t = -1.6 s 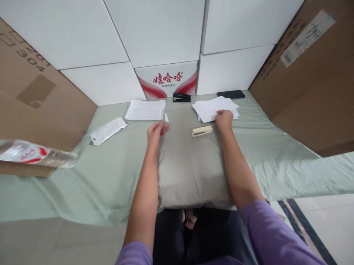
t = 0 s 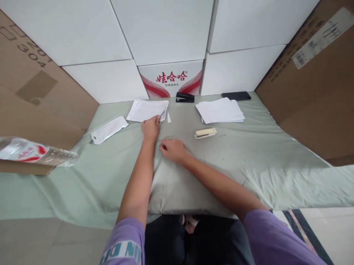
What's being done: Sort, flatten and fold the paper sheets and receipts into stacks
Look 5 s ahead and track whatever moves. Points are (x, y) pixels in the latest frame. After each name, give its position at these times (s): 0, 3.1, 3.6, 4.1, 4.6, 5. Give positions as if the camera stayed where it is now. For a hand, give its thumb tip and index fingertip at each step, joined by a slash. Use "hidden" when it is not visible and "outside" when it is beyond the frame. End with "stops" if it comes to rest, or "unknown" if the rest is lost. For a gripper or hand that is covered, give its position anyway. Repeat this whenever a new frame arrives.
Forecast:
printed sheets with curled corner: (148, 110) (187, 112) (186, 112) (170, 109) (165, 110) (167, 111)
left hand: (159, 118)/(160, 119) (151, 125)/(140, 119) (135, 114)/(135, 113) (131, 108)/(133, 107) (142, 105)/(142, 107) (146, 110)/(142, 109)
right hand: (161, 146)/(163, 149) (195, 112)/(199, 93) (195, 109)/(196, 92) unknown

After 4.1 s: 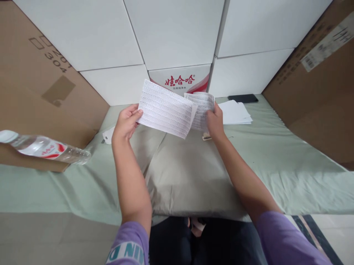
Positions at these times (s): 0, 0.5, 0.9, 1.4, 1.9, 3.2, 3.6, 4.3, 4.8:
printed sheets with curled corner: (180, 110) (176, 112) (177, 113) (196, 113) (184, 119) (180, 140) (181, 141) (181, 157) (189, 165)
left hand: (144, 110)/(145, 109) (153, 107)/(153, 108) (156, 112)/(152, 111) (157, 125)/(155, 123) (162, 119)/(164, 120) (167, 139)/(166, 136) (166, 135)/(166, 134) (171, 141)/(171, 140) (179, 146)/(179, 146)

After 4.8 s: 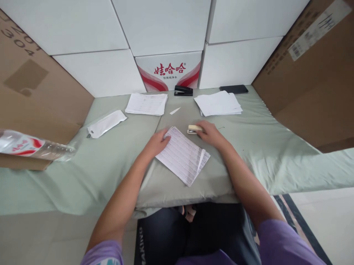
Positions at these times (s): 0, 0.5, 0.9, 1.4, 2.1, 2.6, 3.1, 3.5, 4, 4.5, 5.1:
printed sheets with curled corner: (181, 155) (179, 162) (181, 163) (171, 150) (165, 143) (159, 125) (158, 137) (167, 165) (173, 163) (175, 161) (176, 161)
left hand: (171, 138)/(171, 138) (176, 138)/(174, 140) (176, 137)/(174, 140) (161, 126)/(160, 128) (145, 120)/(148, 120) (139, 123)/(145, 114) (150, 126)/(152, 120) (172, 149)/(176, 140) (171, 149)/(173, 144) (172, 148)/(175, 141) (172, 147)/(176, 140)
right hand: (198, 131)/(194, 128) (194, 134)/(190, 130) (194, 134)/(190, 131) (186, 155)/(186, 156) (187, 149)/(196, 156) (176, 148)/(180, 156) (178, 154)/(186, 158) (183, 145)/(188, 150) (193, 147)/(196, 150) (204, 127)/(207, 135) (184, 119)/(186, 115)

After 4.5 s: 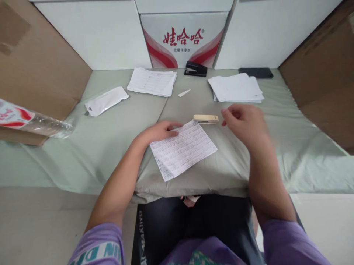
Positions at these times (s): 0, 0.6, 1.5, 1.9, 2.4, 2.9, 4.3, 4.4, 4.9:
printed sheets with curled corner: (183, 149) (183, 149) (188, 147) (188, 147) (188, 147) (188, 150) (184, 107) (189, 100) (191, 84)
left hand: (179, 134)/(183, 128) (179, 133)/(183, 127) (208, 100)/(211, 108) (201, 102)/(207, 108) (189, 103)/(192, 95) (195, 128)/(189, 124) (172, 104)/(169, 101) (175, 108)/(172, 105) (176, 104)/(169, 101)
right hand: (222, 112)/(224, 122) (194, 103)/(196, 99) (193, 103)/(192, 99) (191, 103)/(187, 101) (192, 103)/(190, 102) (192, 103)/(191, 102) (196, 92)/(200, 96) (203, 88)/(205, 92) (198, 90)/(201, 92)

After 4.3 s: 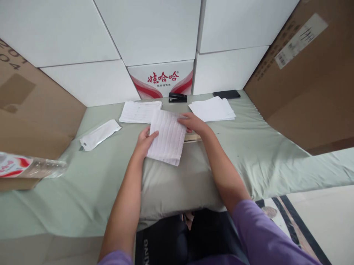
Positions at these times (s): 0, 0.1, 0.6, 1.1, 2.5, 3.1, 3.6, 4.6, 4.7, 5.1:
printed sheets with curled corner: (166, 137) (170, 131) (171, 117) (227, 85) (210, 107) (210, 107) (218, 107) stops
printed table sheets: (139, 112) (139, 112) (139, 112) (139, 112) (139, 112) (139, 112) (139, 112) (144, 113) (144, 113) (166, 114)
left hand: (159, 132)/(156, 129) (162, 135)/(160, 131) (162, 131)/(157, 128) (166, 133)/(162, 130) (169, 136)/(167, 135) (169, 137)/(168, 136) (162, 124)/(156, 115) (149, 118)/(150, 123) (147, 117)/(148, 123) (175, 121)/(172, 124)
right hand: (178, 120)/(180, 124) (183, 116)/(184, 119) (179, 119)/(182, 119) (221, 103)/(218, 96) (204, 120)/(203, 114) (195, 116)/(195, 113) (194, 103)/(199, 95) (179, 110)/(179, 108) (178, 111)/(177, 109) (170, 112)/(169, 117)

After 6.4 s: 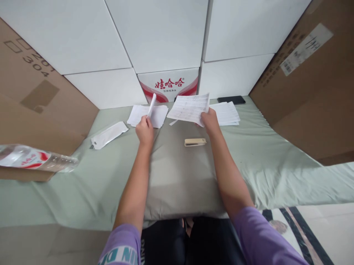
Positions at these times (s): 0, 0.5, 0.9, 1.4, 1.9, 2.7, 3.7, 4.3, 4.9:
printed table sheets: (189, 109) (171, 113) (187, 108) (184, 113) (182, 117) (182, 118) (168, 148) (161, 163) (166, 167)
left hand: (149, 119)/(150, 119) (184, 127)/(186, 126) (169, 117)/(163, 110) (174, 119)/(171, 114) (168, 117)/(166, 113) (166, 118)/(168, 117) (147, 143)/(153, 140) (151, 150)/(150, 149) (154, 158)/(154, 154)

